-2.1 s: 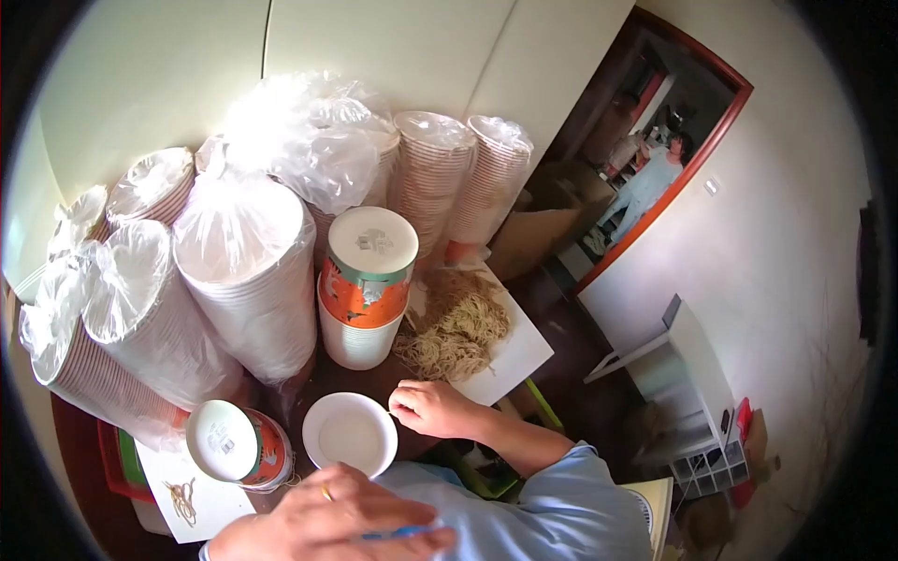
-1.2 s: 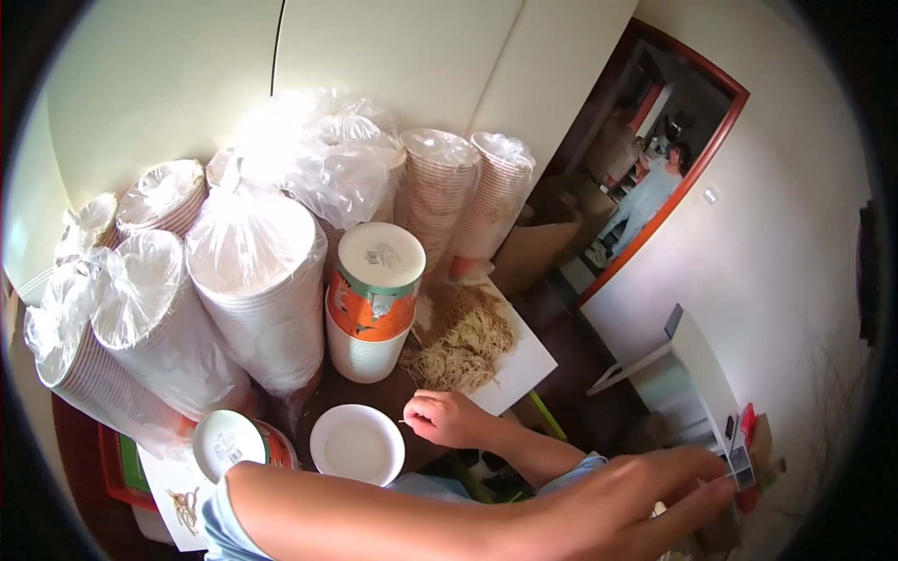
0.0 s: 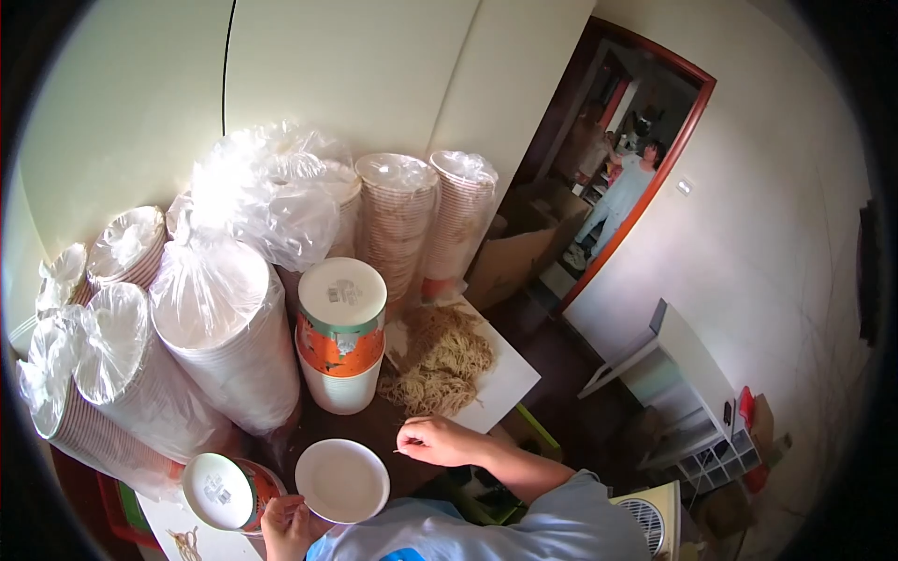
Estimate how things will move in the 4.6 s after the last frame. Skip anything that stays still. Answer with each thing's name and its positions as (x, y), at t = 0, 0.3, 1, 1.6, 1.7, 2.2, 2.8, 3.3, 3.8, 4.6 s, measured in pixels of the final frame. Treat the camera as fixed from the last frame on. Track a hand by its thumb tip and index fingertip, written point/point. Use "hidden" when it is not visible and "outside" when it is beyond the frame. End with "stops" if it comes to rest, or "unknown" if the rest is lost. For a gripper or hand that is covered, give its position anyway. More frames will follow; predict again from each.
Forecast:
piece of twine: (394, 452) (377, 466) (371, 456) (375, 466) (374, 468) (373, 474) (376, 475) (377, 470) (383, 457) (378, 457)
left hand: (307, 510)/(305, 500) (300, 516)/(290, 510) (309, 510)/(305, 496) (317, 505)/(302, 479) (313, 502)/(301, 478) (310, 490)/(307, 483) (310, 483)/(309, 483) (316, 490)/(304, 482) (316, 485)/(309, 478) (306, 487)/(312, 480)
right hand: (404, 449)/(408, 446) (385, 460)/(388, 459) (376, 453)/(376, 450) (376, 466)/(380, 463) (377, 468)/(379, 465) (378, 475)/(377, 473) (380, 475)/(380, 474) (380, 470)/(381, 469) (384, 459)/(385, 455) (327, 479)/(326, 476)

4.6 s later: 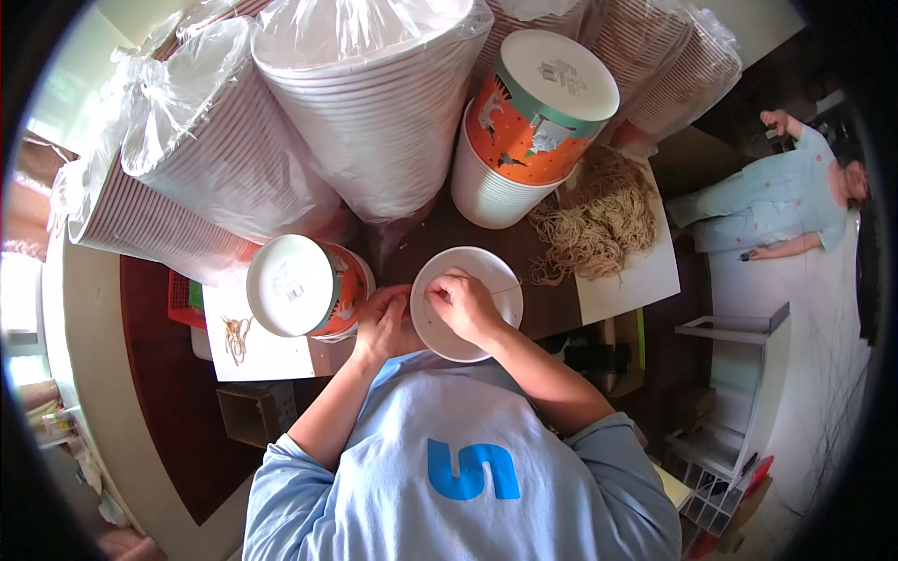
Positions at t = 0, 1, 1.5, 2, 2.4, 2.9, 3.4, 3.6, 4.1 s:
paper bucket with white interior: (467, 303) (468, 302) (468, 302) (466, 304) (466, 303) (466, 302) (467, 302) (466, 302) (458, 281)
piece of twine: (501, 290) (501, 286) (503, 281) (498, 281) (497, 282) (496, 281) (493, 279) (409, 300) (406, 312)
left hand: (400, 295)/(412, 289) (399, 292)/(410, 286) (397, 290)/(408, 283) (397, 291)/(408, 285) (399, 292)/(410, 286) (402, 293)/(411, 284) (405, 300)/(410, 293) (396, 304)/(406, 299) (395, 325)/(407, 333)
right hand: (430, 294)/(431, 291) (430, 289)/(431, 287) (435, 289)/(436, 288) (429, 292)/(430, 289) (427, 292)/(428, 288) (424, 291)/(425, 288) (423, 295)/(422, 292) (448, 300)/(450, 284) (457, 364)/(463, 352)

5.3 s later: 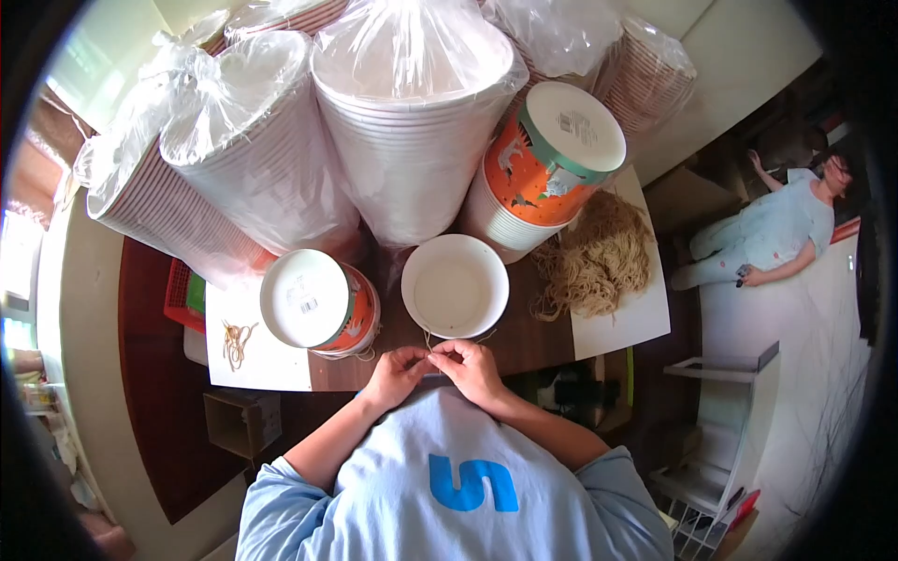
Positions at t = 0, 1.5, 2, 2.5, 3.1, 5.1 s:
left hand: (431, 361)/(433, 361) (423, 352)/(421, 343) (427, 356)/(429, 353) (429, 350)/(433, 352) (432, 349)/(433, 351) (419, 345)/(424, 353)
right hand: (434, 355)/(436, 352) (436, 358)/(440, 353) (442, 350)/(444, 345) (436, 349)/(430, 347) (440, 343)/(434, 345) (448, 336)/(448, 332)

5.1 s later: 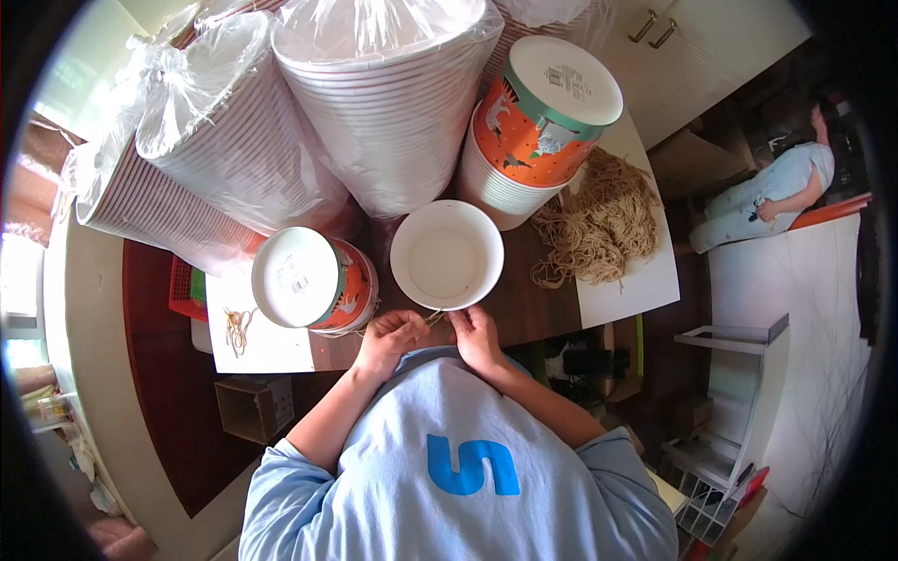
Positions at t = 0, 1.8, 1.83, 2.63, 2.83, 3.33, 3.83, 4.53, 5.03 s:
paper bucket with white interior: (446, 255) (466, 252) stops
piece of twine: (434, 318) (438, 317) (437, 316) (438, 341) (438, 341) (382, 324) (397, 305) stops
left hand: (418, 319)/(423, 327) (396, 338)/(408, 338) (394, 337)/(406, 336) (384, 374)/(382, 368) (357, 398)/(368, 402) (396, 400)/(400, 387) (406, 387)/(411, 378) (395, 391)/(402, 386) (402, 391)/(409, 389)
right hand: (449, 308)/(449, 304) (480, 307)/(482, 303) (480, 308)/(483, 304) (498, 374)/(497, 370) (492, 350)/(492, 343) (416, 323)/(399, 299) (422, 371)/(425, 372) (406, 376)/(411, 373) (405, 378)/(408, 373)

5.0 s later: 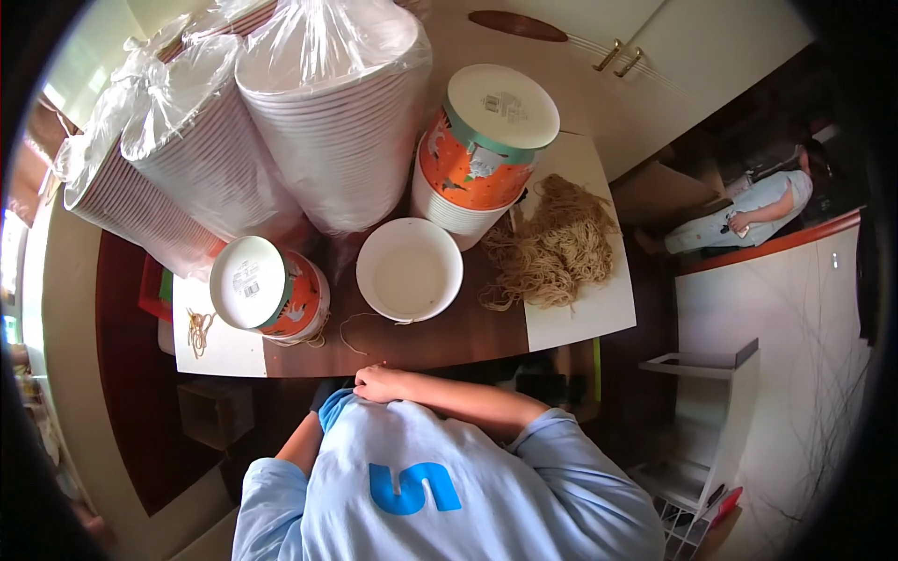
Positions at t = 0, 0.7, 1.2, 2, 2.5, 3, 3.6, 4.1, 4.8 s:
piece of twine: (349, 318) (349, 318) (349, 318) (400, 358) (382, 351) (392, 339) (393, 335) (396, 346) (389, 343)
left hand: (352, 404)/(360, 403) (338, 422)/(344, 423) (337, 364)/(341, 354) (396, 375)/(398, 371) (314, 365)/(318, 370) (386, 353)/(396, 359) (368, 326)/(389, 351) (378, 361)/(384, 369) (378, 331)/(391, 350)
right hand: (355, 391)/(359, 388) (373, 383)/(373, 378) (412, 341)/(413, 338) (416, 337)/(405, 343) (460, 316)/(456, 329) (375, 360)/(375, 315) (416, 328)/(417, 327) (421, 364)/(410, 328) (400, 344)/(397, 334)

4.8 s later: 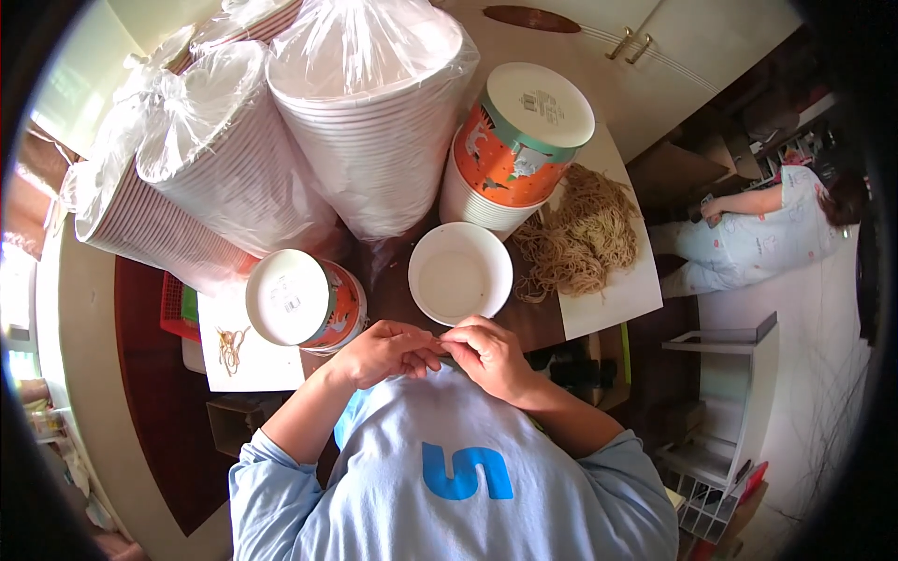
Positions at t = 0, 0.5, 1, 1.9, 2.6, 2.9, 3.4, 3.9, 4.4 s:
piece of twine: (441, 345) (442, 349) (444, 349) (463, 320) (505, 322) stops
left hand: (427, 334)/(441, 352) (434, 341)/(437, 354) (438, 349)/(437, 349) (452, 331)/(457, 318) outside outside outside outside (433, 523)/(445, 525)
right hand: (449, 345)/(447, 336) (450, 349)/(449, 343) (452, 354)/(451, 344) (469, 322)/(468, 318) (501, 274)/(503, 274) (507, 268)/(510, 266) stops

